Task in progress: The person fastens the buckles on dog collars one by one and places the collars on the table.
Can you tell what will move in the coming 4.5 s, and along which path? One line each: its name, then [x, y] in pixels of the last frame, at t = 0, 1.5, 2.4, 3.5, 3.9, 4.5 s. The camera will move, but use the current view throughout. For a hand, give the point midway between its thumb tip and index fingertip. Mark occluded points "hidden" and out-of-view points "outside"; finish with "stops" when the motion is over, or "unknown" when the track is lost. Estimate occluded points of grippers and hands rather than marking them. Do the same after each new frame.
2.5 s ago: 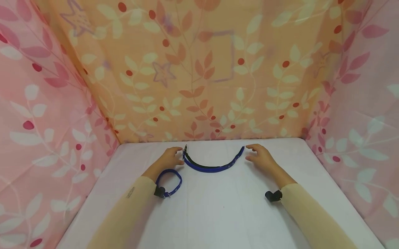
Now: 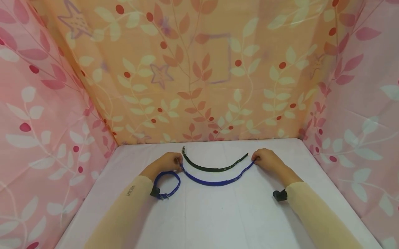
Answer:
blue dog collar: [215, 183] [218, 180] [222, 195] [220, 196] stops
left hand: [180, 167] [176, 156] [199, 170] [214, 184] [215, 186] [209, 180]
right hand: [254, 162] [264, 150] [232, 167] [217, 186] [216, 188] [217, 185]

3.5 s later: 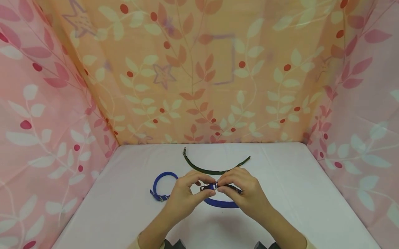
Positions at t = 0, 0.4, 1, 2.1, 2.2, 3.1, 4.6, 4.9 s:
blue dog collar: [221, 201] [220, 202] [219, 201] [213, 186] [213, 186] [215, 183] [219, 190] [218, 188]
left hand: [215, 188] [215, 189] [210, 183] [200, 174] [199, 174] [203, 173] [208, 178] [204, 175]
right hand: [218, 189] [216, 191] [217, 188] [224, 185] [224, 185] [225, 179] [218, 185] [220, 183]

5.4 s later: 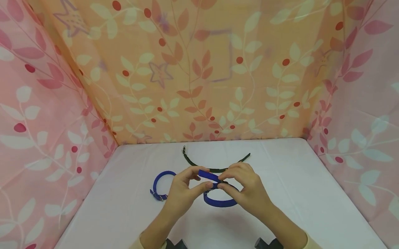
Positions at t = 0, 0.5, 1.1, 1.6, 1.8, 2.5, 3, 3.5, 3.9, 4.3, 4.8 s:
blue dog collar: [219, 192] [217, 190] [213, 192] [214, 196] [214, 198] [214, 197] [215, 194] [216, 192] [218, 188] [219, 184] [219, 184]
left hand: [211, 180] [212, 182] [212, 180] [213, 182] [213, 182] [213, 183] [212, 181] [209, 179] [205, 177] [198, 172] [209, 178]
right hand: [218, 185] [222, 177] [223, 176] [228, 181] [228, 183] [219, 184] [217, 182] [219, 180] [220, 180] [222, 178] [224, 175]

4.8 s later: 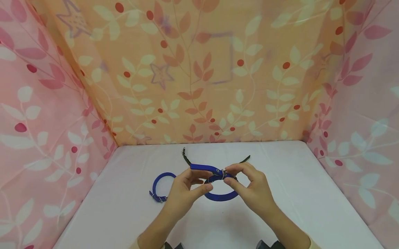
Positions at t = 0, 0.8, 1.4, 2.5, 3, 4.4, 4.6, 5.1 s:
blue dog collar: [219, 185] [218, 189] [219, 191] [217, 193] [216, 193] [216, 197] [216, 198] [213, 194]
left hand: [210, 180] [214, 183] [218, 187] [213, 182] [214, 183] [217, 189] [217, 189] [212, 184]
right hand: [224, 177] [220, 181] [222, 179] [222, 181] [225, 179] [231, 187] [230, 187] [222, 185]

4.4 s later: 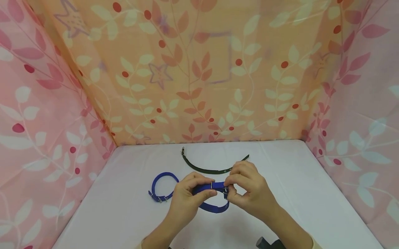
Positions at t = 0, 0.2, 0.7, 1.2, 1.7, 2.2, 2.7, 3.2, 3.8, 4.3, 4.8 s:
blue dog collar: [214, 197] [214, 198] [211, 193] [205, 184] [207, 181] [211, 181] [213, 173] [214, 173] [218, 181] [215, 176] [211, 177]
left hand: [215, 189] [215, 189] [210, 184] [198, 175] [195, 174] [191, 174] [194, 172] [197, 170] [200, 178] stops
right hand: [229, 186] [228, 187] [220, 185] [219, 191] [225, 185] [227, 183] [230, 179] [229, 184] [230, 184] [228, 176] [222, 177]

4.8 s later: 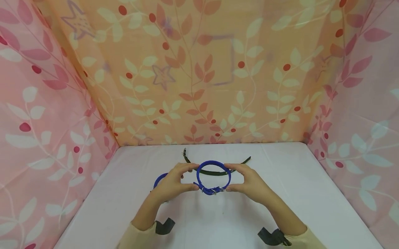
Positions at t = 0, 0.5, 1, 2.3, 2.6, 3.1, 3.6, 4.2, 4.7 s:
blue dog collar: [213, 178] [213, 183] stops
left hand: [200, 178] [201, 182] [201, 187] [202, 185] [202, 185] [201, 187] [199, 182] [183, 166] [178, 158]
right hand: [224, 177] [222, 183] [222, 187] [222, 184] [222, 185] [223, 185] [229, 181] [242, 167] [247, 159]

